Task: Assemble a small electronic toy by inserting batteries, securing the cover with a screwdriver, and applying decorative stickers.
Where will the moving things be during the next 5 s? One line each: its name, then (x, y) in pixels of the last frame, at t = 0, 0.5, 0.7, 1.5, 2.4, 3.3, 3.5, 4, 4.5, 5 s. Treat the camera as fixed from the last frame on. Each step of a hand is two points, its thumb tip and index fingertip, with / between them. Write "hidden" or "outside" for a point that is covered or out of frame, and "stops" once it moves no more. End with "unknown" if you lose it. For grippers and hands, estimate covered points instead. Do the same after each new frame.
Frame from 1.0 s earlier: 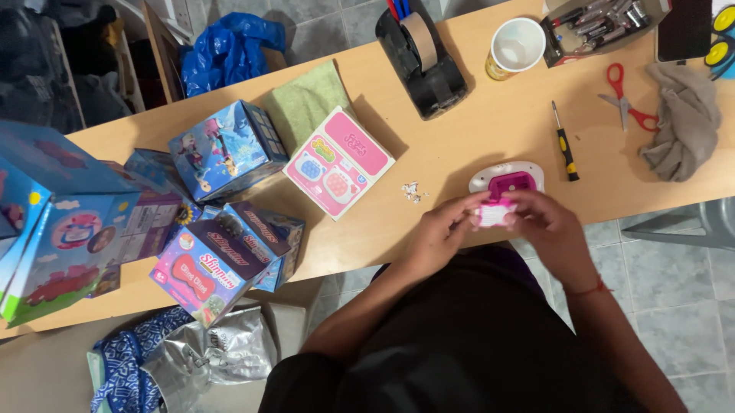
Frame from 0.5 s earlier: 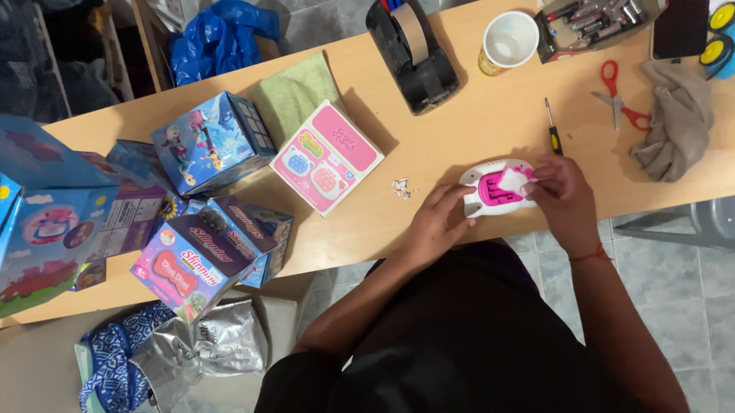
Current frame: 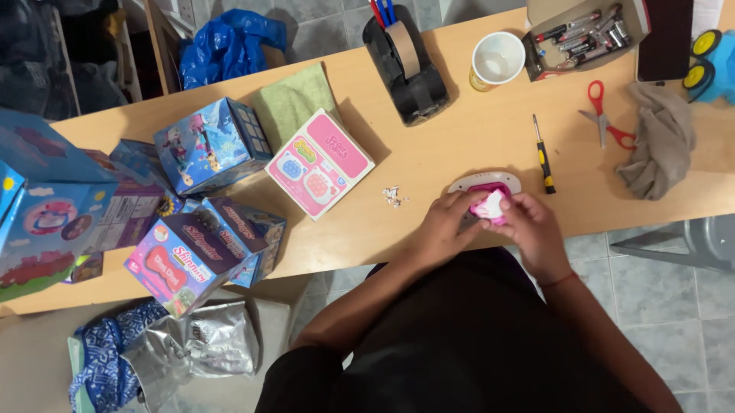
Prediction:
white and pink electronic toy: (485, 194) (490, 195) (487, 197) (488, 198) (488, 198) (489, 200) (491, 199) (502, 198) (496, 199) (486, 202)
left hand: (487, 224)/(489, 193) (487, 214)/(476, 178) (490, 226)/(478, 184) (479, 215)/(474, 188) (479, 212)/(473, 189) (484, 217)/(474, 186) (488, 220)/(483, 185) (493, 215)/(489, 184) (488, 225)/(460, 199) (477, 228)/(459, 207)
right hand: (504, 200)/(503, 201) (496, 224)/(494, 214) (494, 219)/(495, 208) (493, 215)/(495, 206) (490, 213)/(494, 205) (510, 190)/(508, 181) (556, 179)/(551, 173) (557, 176)/(557, 169) (551, 151)/(555, 147) (488, 209)/(485, 208)

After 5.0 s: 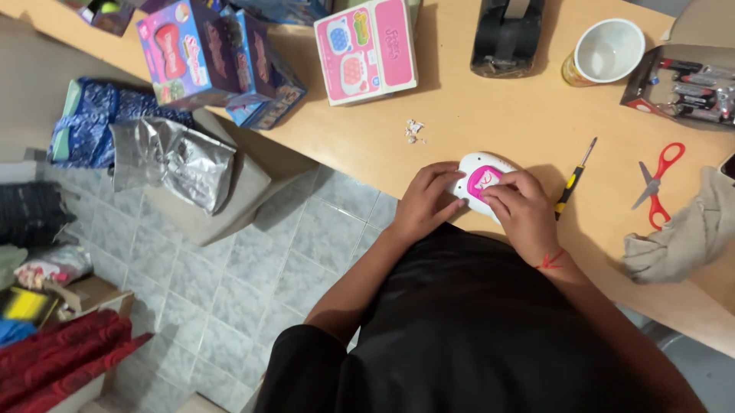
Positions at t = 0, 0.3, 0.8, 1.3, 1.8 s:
left hand: (465, 203)/(463, 174) (471, 202)/(477, 158) (470, 194)/(488, 160) stops
right hand: (487, 193)/(485, 191) (488, 194)/(489, 192) (485, 198)/(488, 199) stops

